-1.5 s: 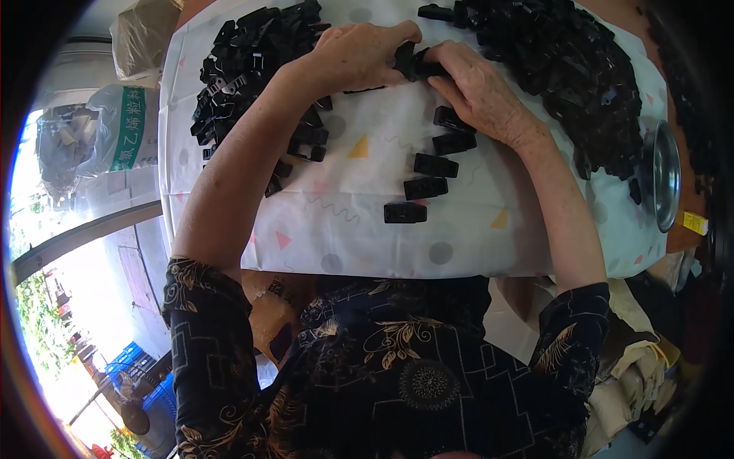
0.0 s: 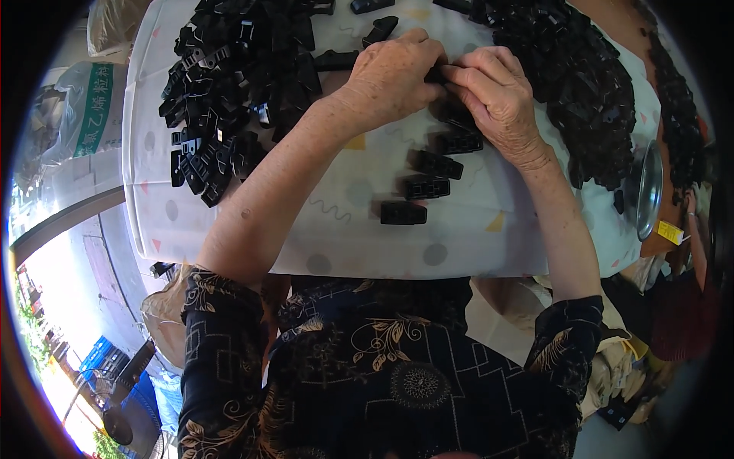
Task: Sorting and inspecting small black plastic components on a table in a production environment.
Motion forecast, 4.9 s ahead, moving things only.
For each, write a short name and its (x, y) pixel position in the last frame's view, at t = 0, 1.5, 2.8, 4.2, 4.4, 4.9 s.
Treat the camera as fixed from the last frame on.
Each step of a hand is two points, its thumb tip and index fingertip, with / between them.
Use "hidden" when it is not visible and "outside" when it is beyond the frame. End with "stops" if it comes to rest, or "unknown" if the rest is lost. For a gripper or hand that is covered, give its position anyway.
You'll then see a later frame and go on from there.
black plastic buckle: (437, 75) (447, 89) stops
black plastic buckle: (380, 31) (383, 25) (387, 44) (407, 53) stops
black plastic buckle: (372, 5) (372, 5) (372, 5) (391, 21) (395, 22) (406, 30)
left hand: (430, 89)/(432, 64) (376, 29)/(368, 9) (384, 56)/(385, 32) (382, 35)/(380, 10) (383, 37)/(376, 17) (404, 52)/(410, 21)
right hand: (458, 83)/(448, 67) (453, 24)/(418, 3) (432, 52)/(410, 36) (417, 22)/(398, 7) (425, 27)/(401, 13) (437, 38)/(410, 23)

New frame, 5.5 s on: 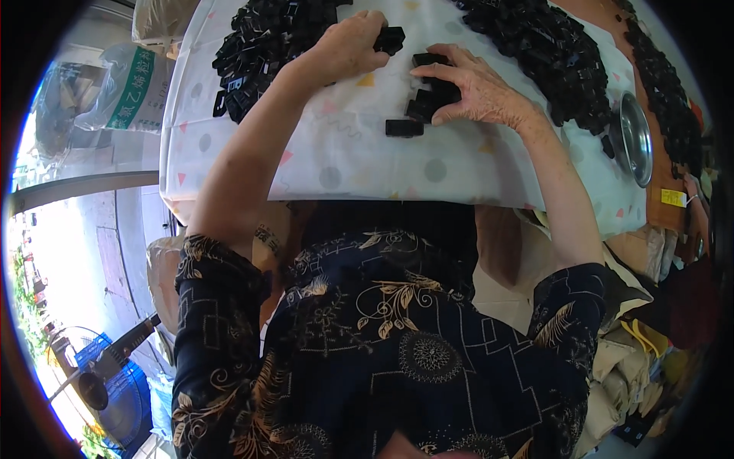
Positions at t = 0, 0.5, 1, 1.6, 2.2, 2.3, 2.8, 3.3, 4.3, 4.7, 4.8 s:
bunch of black plastic buckles: (431, 98) (424, 118) (434, 106) (395, 77) (193, 304) hidden hidden hidden hidden hidden hidden
handful of black plastic frames: hidden hidden hidden hidden hidden hidden (221, 278) (202, 257) (306, 79) (317, 78) (324, 73)
brown paper sack: (166, 275) (166, 275) (166, 275) (166, 275) (166, 275) (166, 275) (208, 281) (202, 279) (189, 262) stops
left hand: (382, 56)/(380, 29) (417, 139)/(404, 94) (430, 109)/(420, 73) (431, 82)/(409, 58) (218, 296)/(195, 266) (232, 289)/(205, 262) (240, 277)/(223, 261) (199, 248)/(192, 238) (308, 81)/(285, 53) (334, 99)/(328, 72) (335, 91)/(329, 68)
right hand: (438, 121)/(417, 71) (435, 125)/(426, 100) (436, 89)/(434, 76) (406, 42)/(408, 38) (175, 276)/(169, 254) (190, 272)/(180, 246) (283, 270)/(285, 268) (247, 300)/(245, 291) (486, 37)/(476, 29) (478, 55)/(465, 44) (491, 53)/(478, 36)

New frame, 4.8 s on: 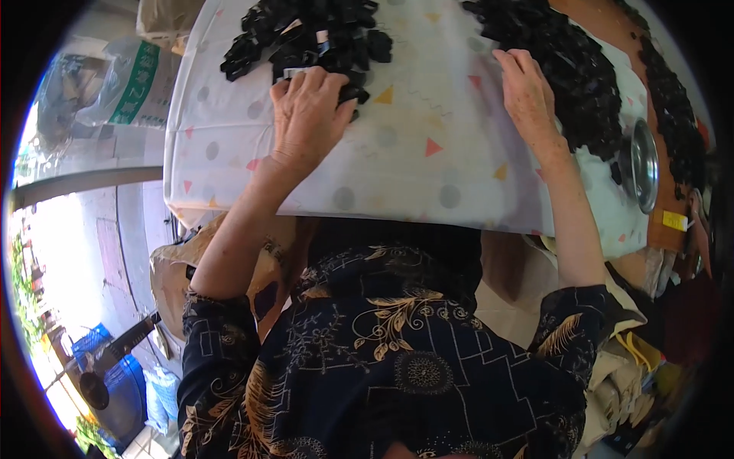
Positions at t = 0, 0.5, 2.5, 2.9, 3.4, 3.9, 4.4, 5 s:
handful of black plastic frames: (338, 86) (321, 101) hidden hidden hidden hidden hidden hidden
black plastic buckle: hidden (444, 136) (419, 140) (436, 139) (442, 147) stops
black plastic buckle: hidden hidden hidden hidden (370, 116) (442, 108) (457, 117) (456, 122)
small black plastic insert: hidden hidden hidden hidden (564, 134) (546, 136) (513, 128) hidden
left hand: (348, 105)/(344, 81) (420, 138)/(431, 132) (426, 155)/(430, 132) (401, 149)/(416, 126) (353, 105)/(366, 101) (427, 105)/(432, 84) (446, 117)/(456, 100) (445, 129)/(454, 113)
right hand: (508, 73)/(496, 55) (507, 67)/(491, 46) (451, 156)/(440, 141) (451, 161)/(440, 138) (561, 139)/(570, 132) (547, 142)/(547, 126) (513, 140)/(515, 124) (476, 140)/(472, 121)

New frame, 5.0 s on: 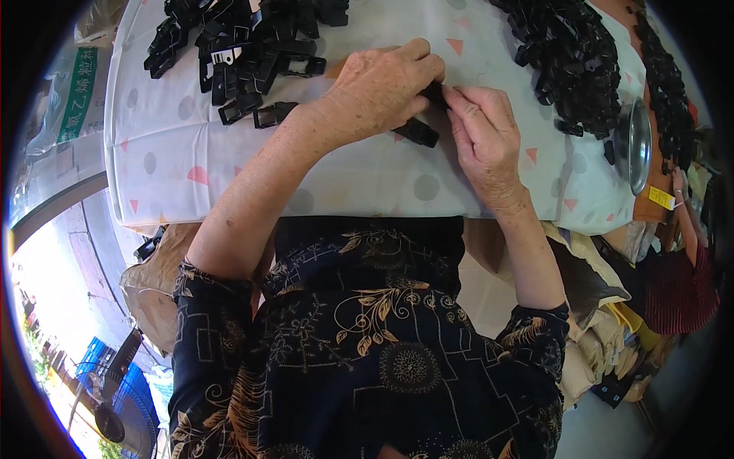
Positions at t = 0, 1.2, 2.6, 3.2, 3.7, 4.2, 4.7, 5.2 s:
black plastic buckle: (435, 94) (455, 112) (455, 112) (455, 112) (455, 112) (455, 112) hidden hidden
black plastic buckle: (303, 65) (336, 57) (440, 69) (442, 73) (436, 74) (428, 68) hidden hidden
bunch of three black buckles: hidden hidden hidden hidden hidden hidden (405, 78) (234, 189)
left hand: (418, 96)/(430, 77) (325, 65)/(333, 61) (424, 80)/(432, 56) (418, 85)/(429, 59) (421, 88)/(428, 61) (421, 111)/(430, 65) (409, 85)/(428, 40) (251, 202)/(232, 175)
right hand: (457, 109)/(452, 89) (560, 129)/(566, 112) (469, 77)/(460, 59) (464, 84)/(463, 66) (459, 89)/(452, 69) (443, 80)/(437, 56) (424, 76)/(425, 55) (493, 39)/(488, 25)

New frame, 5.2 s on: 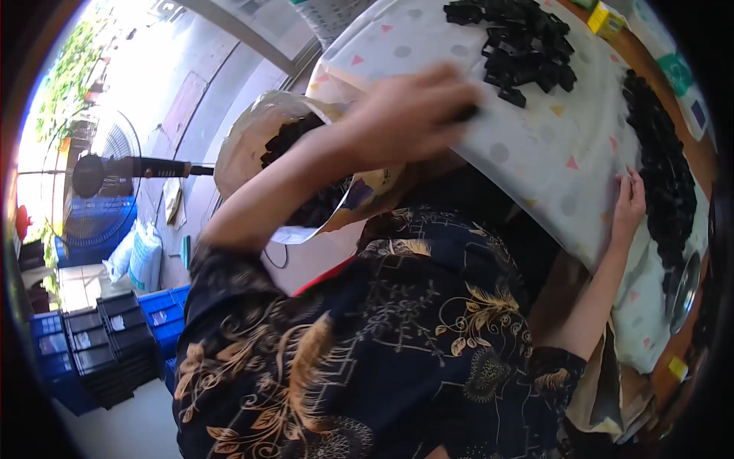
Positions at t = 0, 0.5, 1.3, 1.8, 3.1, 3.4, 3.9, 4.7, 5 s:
black plastic buckle: hidden hidden (503, 113) (571, 169) (559, 159) (575, 172) stops
black plastic buckle: hidden hidden hidden hidden hidden hidden (572, 125) (587, 159) (592, 155)
small black plastic insert: hidden hidden hidden (620, 217) (611, 187) (609, 184) (603, 188) (607, 195) (598, 175)
left hand: (462, 131)/(471, 104) (431, 105)/(442, 76) (473, 115)/(487, 103) (538, 185)/(551, 182) (541, 175)/(554, 159) (530, 136)/(541, 116) (546, 118)/(545, 112) (566, 161)/(586, 166) (567, 168)/(578, 158)
right hand: (624, 175)/(625, 164) (637, 204)/(641, 196) (642, 234)/(651, 237) (613, 237)/(618, 228) (561, 191)/(564, 170) (589, 202)/(600, 182) (600, 197)/(609, 184) (605, 207)/(613, 194) (596, 187)/(602, 171)

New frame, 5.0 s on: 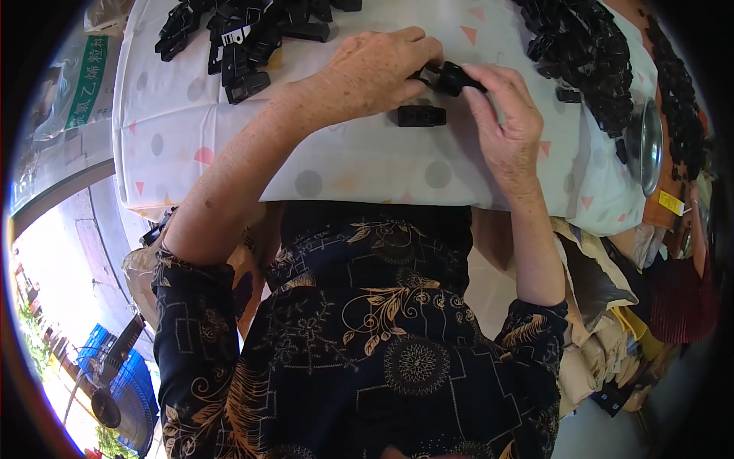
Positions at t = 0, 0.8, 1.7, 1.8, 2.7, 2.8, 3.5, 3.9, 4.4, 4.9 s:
black plastic buckle: (436, 77) (445, 92) stops
black plastic buckle: hidden hidden (413, 35) (428, 39) (423, 45) (422, 45) (427, 44) (433, 79) stops
small black plastic insert: (568, 95) (568, 95) (505, 73) (502, 77) hidden hidden hidden hidden hidden hidden
small black plastic insert: hidden hidden hidden hidden hidden hidden hidden hidden (540, 76) (522, 77)
left hand: (420, 85)/(429, 62) (346, 52)/(361, 29) (399, 29)/(403, 23) (412, 35)/(410, 24) (411, 57)/(419, 35) (412, 57)/(419, 35) (411, 58)/(417, 36) (383, 40)/(374, 14) (378, 13)/outside (412, 41)/(418, 18)
right hand: (471, 88)/(469, 67) (491, 97)/(491, 72) (516, 85)/(513, 69) (510, 89)/(511, 74) (453, 63)/(441, 42) (453, 63)/(441, 43) (457, 69)/(438, 45) (497, 83)/(492, 59) (533, 89)/(540, 80) (525, 87)/(526, 71)

